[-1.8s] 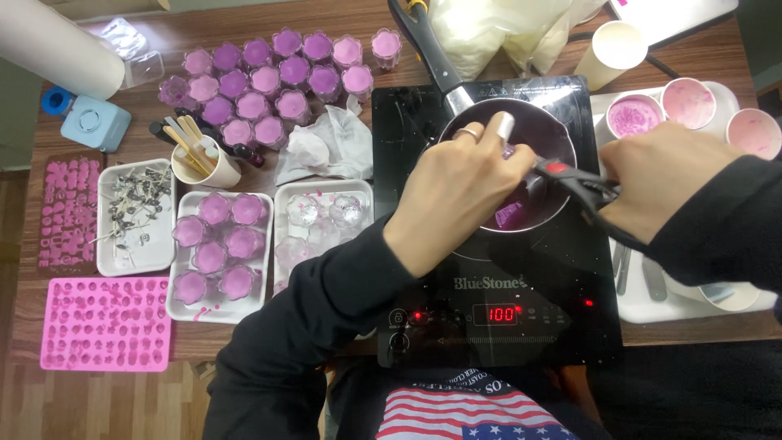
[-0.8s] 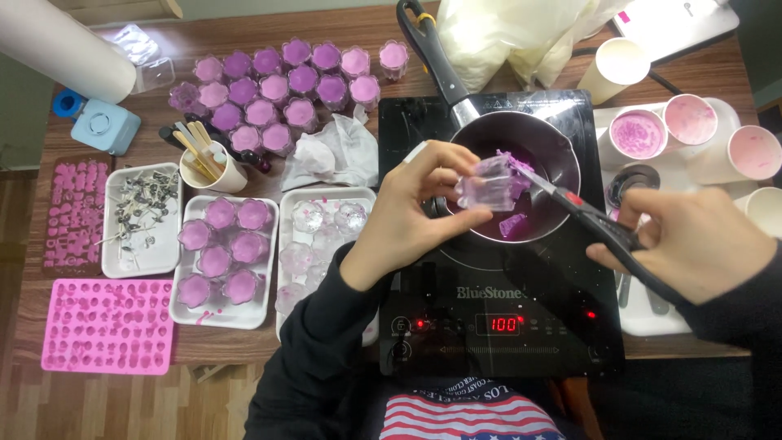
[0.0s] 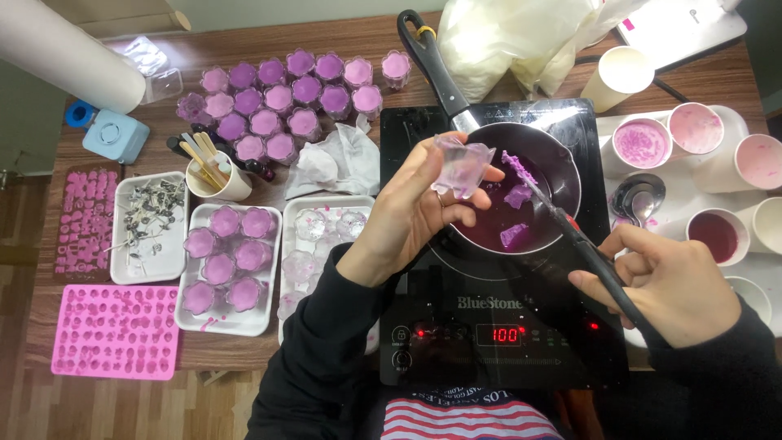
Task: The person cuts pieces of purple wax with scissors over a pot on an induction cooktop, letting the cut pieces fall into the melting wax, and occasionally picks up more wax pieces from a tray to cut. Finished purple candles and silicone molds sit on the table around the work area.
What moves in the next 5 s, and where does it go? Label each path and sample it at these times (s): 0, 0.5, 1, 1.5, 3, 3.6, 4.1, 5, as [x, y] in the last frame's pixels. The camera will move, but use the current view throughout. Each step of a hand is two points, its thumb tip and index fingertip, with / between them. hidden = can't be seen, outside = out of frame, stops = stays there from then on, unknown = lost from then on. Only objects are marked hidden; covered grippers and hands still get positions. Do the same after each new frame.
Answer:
black-handled scissors with red pivot: [575, 231] [570, 225] [536, 238] [473, 278] [327, 314] [304, 317] [309, 305] [453, 266]
clear flower-shaped candle cup: [462, 167] [463, 168] [450, 206] [329, 262] [273, 352] [262, 361] [262, 361] hidden
clear flower-shaped candle cup: [244, 295] [244, 295] [244, 295] [244, 295] [244, 295] [244, 295] [250, 305] [357, 286]
left hand: [431, 147]/[467, 138] [446, 164]/[450, 144] [476, 235]/[433, 169] [362, 286]/[299, 226] [288, 363]/[257, 330] [238, 324]/[185, 315] [243, 316]/[195, 302] [355, 331]/[324, 262]
right hand: [570, 281]/[601, 273] [567, 279]/[587, 268] [525, 293]/[530, 285] [467, 333]/[463, 317] [330, 361]/[339, 349] [310, 360]/[324, 351] [314, 351]/[330, 341] [453, 325]/[462, 299]

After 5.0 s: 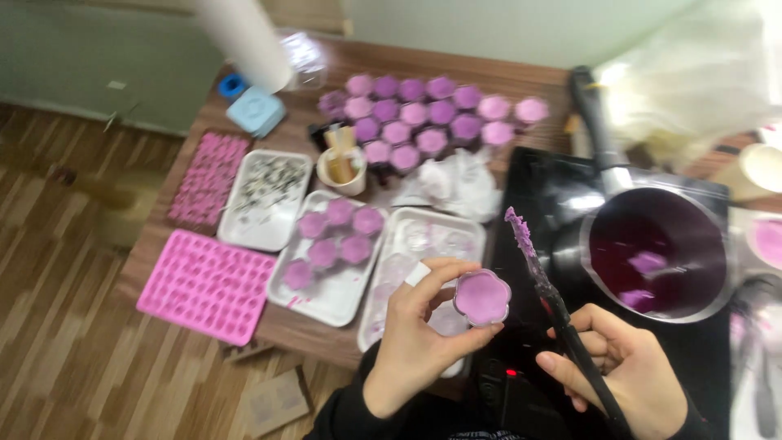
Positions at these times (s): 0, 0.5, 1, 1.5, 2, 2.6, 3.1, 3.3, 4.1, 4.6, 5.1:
black-handled scissors with red pivot: [553, 308] [704, 313] [704, 287] [693, 281] [695, 274] [691, 272] [684, 274] [680, 274] [673, 272] [682, 276] [688, 281]
clear flower-shaped candle cup: [481, 298] [601, 245] [614, 224] [603, 227] [615, 233] [616, 239] [615, 244] [614, 244] [609, 237] stops
left hand: [498, 329]/[481, 265] [628, 275]/[627, 219] [619, 230]/[654, 197] [613, 216]/[634, 201] [616, 213]/[623, 208] [610, 219]/[621, 215] [612, 222]/[618, 218] [616, 224]/[616, 219] [600, 236]/[609, 222] [600, 238]/[606, 219] [598, 231]/[606, 214]
right hand: [547, 362]/[557, 341] [699, 352]/[725, 331] [756, 340]/[759, 293] [752, 328]/[755, 284] [742, 310]/[770, 285] [719, 300]/[757, 282] [720, 301]/[747, 276] [717, 302]/[744, 282] [729, 310]/[735, 289] [724, 312]/[738, 291] [722, 320]/[744, 302]

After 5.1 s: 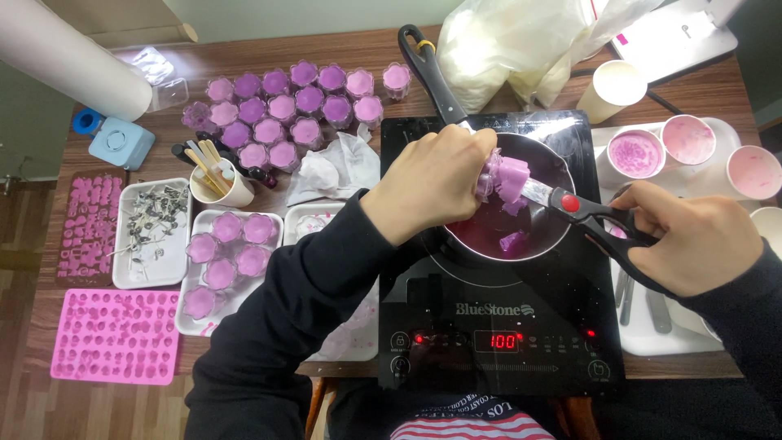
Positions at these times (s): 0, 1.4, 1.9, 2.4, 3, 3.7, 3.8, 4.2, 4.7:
black-handled scissors with red pivot: [574, 205] [616, 206] [598, 207] [589, 213] [580, 207] [561, 207] [562, 207] [567, 214] [580, 209]
clear flower-shaped candle cup: [486, 175] [485, 169] [493, 177] [486, 190] [491, 200] [497, 187] [499, 185] [504, 185] [492, 176]
left hand: [468, 179]/[470, 160] [461, 182]/[483, 131] [464, 174]/[486, 152] [457, 174]/[471, 170] [476, 168]/[480, 177] [478, 152]/[478, 158] [482, 151]/[481, 155] [484, 147]/[481, 155] [472, 142]/[474, 150]
right hand: [607, 238]/[625, 216] [665, 241]/[672, 206] [644, 249]/[651, 202] [660, 254]/[645, 194] [623, 232]/[638, 184] [616, 248]/[617, 205] [616, 246]/[615, 203] [616, 259]/[621, 215] [628, 243]/[630, 201]

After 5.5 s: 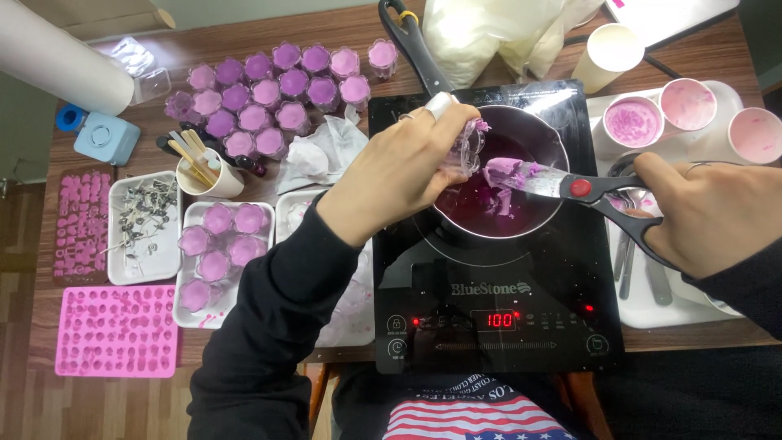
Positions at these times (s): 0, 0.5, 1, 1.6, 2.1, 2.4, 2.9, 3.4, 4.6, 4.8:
black-handled scissors with red pivot: [585, 188] [585, 190] [590, 184] [572, 198] [587, 199] [584, 205] [601, 194] [594, 193] [588, 164] [604, 168]
clear flower-shaped candle cup: [466, 147] [459, 148] [463, 151] [479, 168] [453, 163] [452, 161] [452, 161] [454, 147] stops
left hand: [467, 175]/[470, 112] [468, 179]/[460, 119] [472, 183]/[478, 125] [485, 197]/[492, 143] [458, 190]/[478, 118] [444, 178]/[478, 137] [455, 185]/[469, 135] [436, 133]/[460, 113] [446, 141]/[457, 115] [441, 140]/[450, 118]
right hand: [645, 215]/[655, 182] [640, 214]/[657, 190] [647, 222]/[651, 184] [628, 232]/[632, 201] [638, 226]/[653, 199] [635, 226]/[646, 197] [654, 233]/[669, 203] [661, 235]/[659, 205] [651, 187]/[661, 158] [647, 211]/[666, 186]

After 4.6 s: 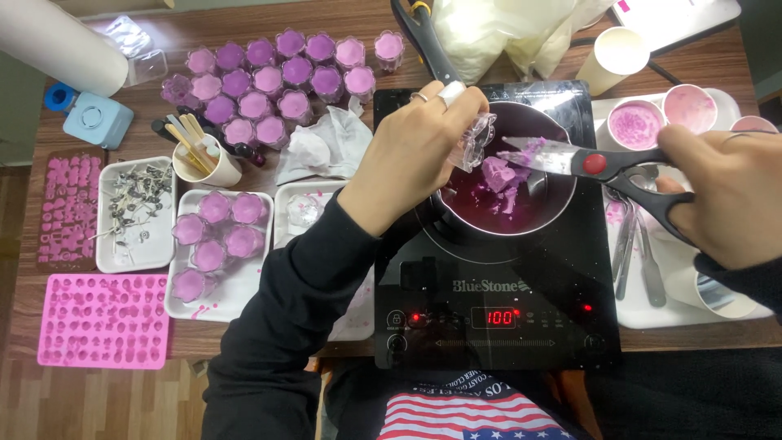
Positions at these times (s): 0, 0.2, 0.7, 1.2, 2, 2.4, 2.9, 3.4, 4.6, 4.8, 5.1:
black-handled scissors with red pivot: [599, 165] [615, 169] [566, 185] [568, 182] [567, 174] [567, 177] [576, 171] [581, 155] [574, 172] [566, 171] [571, 179]
clear flower-shaped candle cup: [473, 139] [470, 141] [486, 166] [487, 170] [486, 150] [480, 149] [489, 149] [481, 138] [485, 139] [491, 141] [483, 144]
left hand: [462, 135]/[476, 108] [455, 134]/[467, 111] [461, 146]/[479, 137] [464, 148]/[483, 139] [464, 134]/[483, 119] [474, 156]/[488, 128] [485, 146]/[496, 131] [449, 111]/[465, 105] [460, 125]/[472, 111] [474, 125]/[484, 116] [462, 142]/[472, 115]
right hand: [661, 189]/[672, 161] [656, 213]/[676, 189] [633, 215]/[635, 194] [622, 213]/[646, 196] [635, 210]/[645, 192] [628, 203]/[648, 193] [643, 194]/[665, 181] [666, 172]/[670, 146] [613, 199]/[623, 171] [607, 197]/[615, 170] [611, 207]/[616, 177]

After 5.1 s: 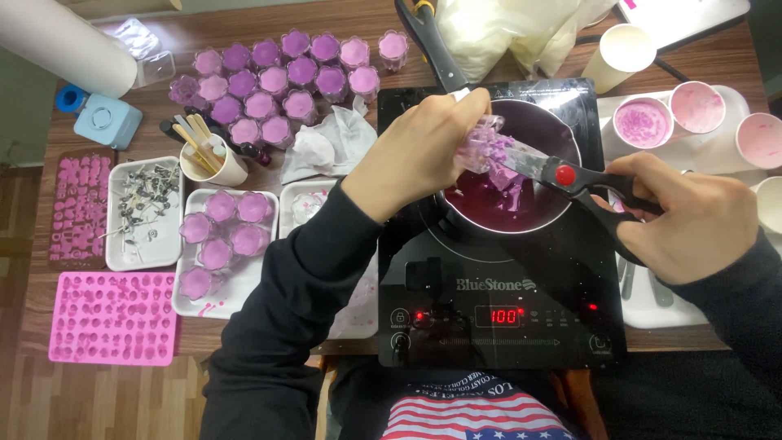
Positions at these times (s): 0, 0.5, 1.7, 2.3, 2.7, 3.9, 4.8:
black-handled scissors with red pivot: [569, 177] [598, 187] [581, 189] [584, 193] [578, 201] [585, 191] [567, 197]
clear flower-shaped candle cup: [480, 143] [480, 153] [489, 152] [505, 159] [511, 164] [509, 158] [500, 164]
left hand: [460, 142]/[469, 115] [489, 198]/[483, 115] [494, 185]/[479, 121] [504, 186]/[507, 129] [509, 183]/[507, 139] [486, 168]/[507, 129] [491, 155]/[523, 140]
right hand: [610, 205]/[614, 175] [658, 226]/[666, 189] [642, 215]/[648, 187] [599, 241]/[628, 231] [596, 251]/[624, 236] [600, 244]/[633, 236] [602, 251]/[625, 220]

